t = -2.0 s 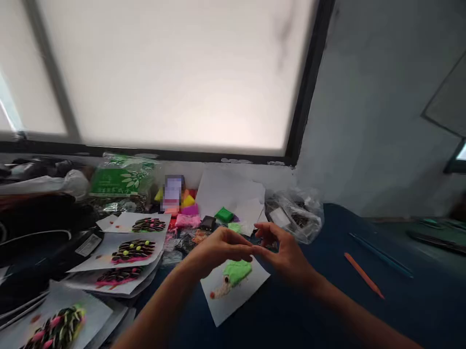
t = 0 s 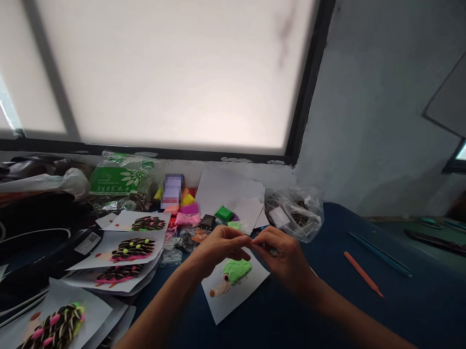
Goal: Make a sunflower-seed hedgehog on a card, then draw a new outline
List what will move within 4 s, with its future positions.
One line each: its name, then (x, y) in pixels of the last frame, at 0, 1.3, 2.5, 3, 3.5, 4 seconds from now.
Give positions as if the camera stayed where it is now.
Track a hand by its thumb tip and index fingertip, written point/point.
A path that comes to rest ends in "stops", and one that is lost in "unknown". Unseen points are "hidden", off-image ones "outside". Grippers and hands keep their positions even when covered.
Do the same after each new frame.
small brown clay piece: (252, 241) (247, 275) hidden (247, 275) stops
left hand: (256, 237)/(254, 244) (219, 257)/(232, 255) stops
right hand: (253, 243)/(250, 251) (251, 272)/(251, 281) (249, 273)/(250, 283) (259, 281)/(251, 288) (260, 289)/(251, 286) (264, 290)/(248, 281)

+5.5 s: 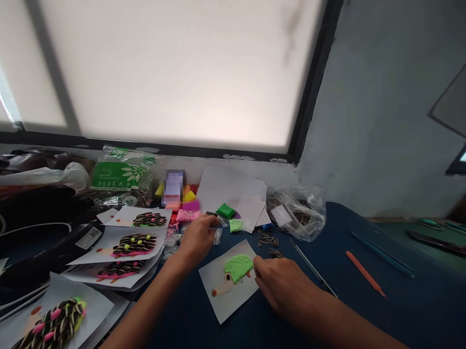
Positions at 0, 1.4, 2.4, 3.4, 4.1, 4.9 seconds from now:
left hand: (211, 230)/(219, 225) (237, 225)/(232, 224) (241, 235)/(235, 230) (242, 233)/(236, 230) (240, 232)/(238, 232) (245, 234)/(240, 234)
right hand: (261, 276)/(261, 286) (245, 224)/(240, 227) (239, 232)/(233, 232) (236, 235)/(236, 238) (236, 239)/(233, 239) (236, 238)/(231, 241)

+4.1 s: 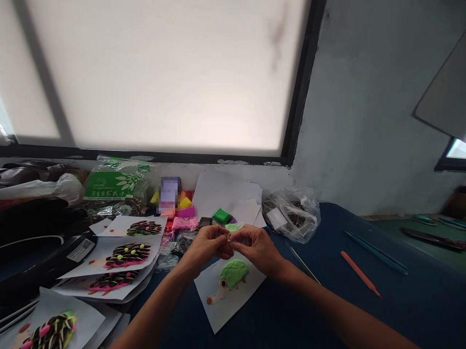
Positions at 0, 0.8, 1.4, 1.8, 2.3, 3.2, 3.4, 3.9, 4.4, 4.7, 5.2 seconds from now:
small brown clay piece: (229, 239) (231, 239) (229, 234) (232, 235) (232, 231) (234, 228) (234, 230) (236, 226) (236, 234) (237, 232) (239, 229)
left hand: (234, 237)/(232, 236) (238, 238)/(234, 238) (240, 237)/(234, 233) (239, 235)/(233, 233) (236, 235)/(230, 231) (235, 225)/(231, 235) (239, 227)/(233, 237) (236, 229)/(233, 237) (234, 226)/(225, 232) (233, 222)/(231, 230) (236, 226)/(236, 238)
right hand: (230, 243)/(227, 243) (230, 243)/(226, 246) (231, 240)/(225, 242) (234, 239)/(230, 242) (232, 235)/(234, 240) (236, 231)/(227, 230) (236, 237)/(223, 232) (240, 230)/(234, 226) (235, 233)/(236, 239) (249, 225)/(250, 239) (238, 229)/(236, 232)

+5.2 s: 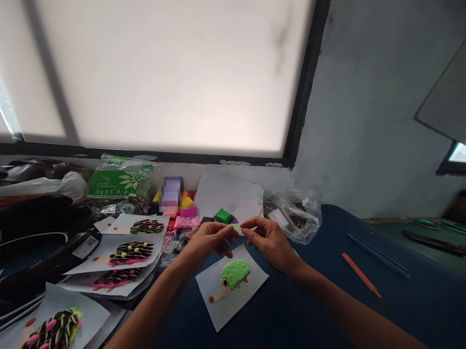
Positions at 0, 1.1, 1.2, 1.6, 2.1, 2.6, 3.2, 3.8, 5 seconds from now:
small brown clay piece: (241, 229) (237, 238) (237, 238) (238, 233) (237, 236) (237, 234) (237, 239) (239, 281) (236, 286)
left hand: (239, 226)/(238, 238) (245, 231)/(234, 248) (245, 234)/(234, 248) (240, 227)/(236, 238) (244, 229)/(246, 240) (244, 230)/(238, 238) (244, 236)/(238, 244) (217, 263)/(227, 258) (214, 262)/(227, 259)
right hand: (240, 229)/(239, 232) (236, 238)/(236, 240) (237, 238)/(236, 240) (240, 231)/(236, 233) (238, 237)/(233, 233) (241, 233)/(234, 238) (239, 239)/(236, 242) (245, 280)/(243, 287) (243, 284)/(238, 293)

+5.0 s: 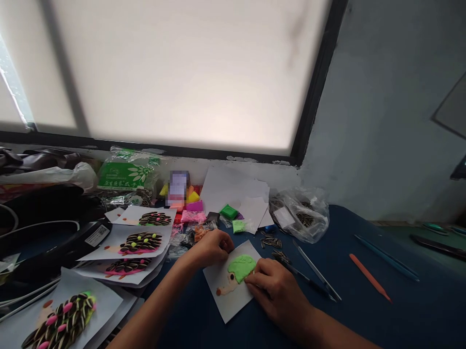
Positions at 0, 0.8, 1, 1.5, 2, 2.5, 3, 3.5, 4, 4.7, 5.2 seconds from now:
small brown clay piece: (245, 281) (245, 281) (246, 280) (244, 274) (244, 274) (244, 274) (233, 272) (232, 275) (233, 280) stops
right hand: (250, 280)/(245, 288) (253, 285)/(244, 287) (253, 287)/(245, 289) (272, 267)/(253, 248) (269, 269)/(250, 250) (247, 294)/(239, 288) (239, 314)/(231, 283) (240, 308)/(229, 284) (244, 294)/(239, 285) (247, 295)/(239, 281) (245, 294)/(238, 280)

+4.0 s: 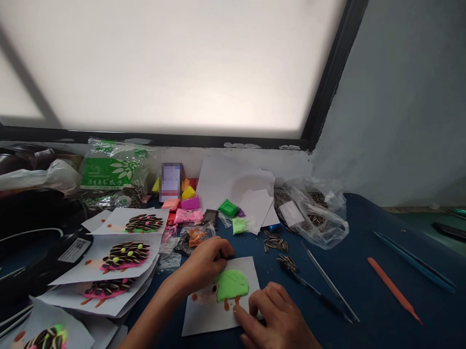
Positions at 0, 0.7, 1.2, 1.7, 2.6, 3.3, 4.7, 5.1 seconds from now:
right hand: (242, 322)/(237, 307) (244, 330)/(237, 301) (242, 327)/(235, 300) (245, 332)/(237, 302) (245, 319)/(239, 297) (246, 317)/(239, 303) (247, 319)/(240, 306) (243, 319)/(236, 301)

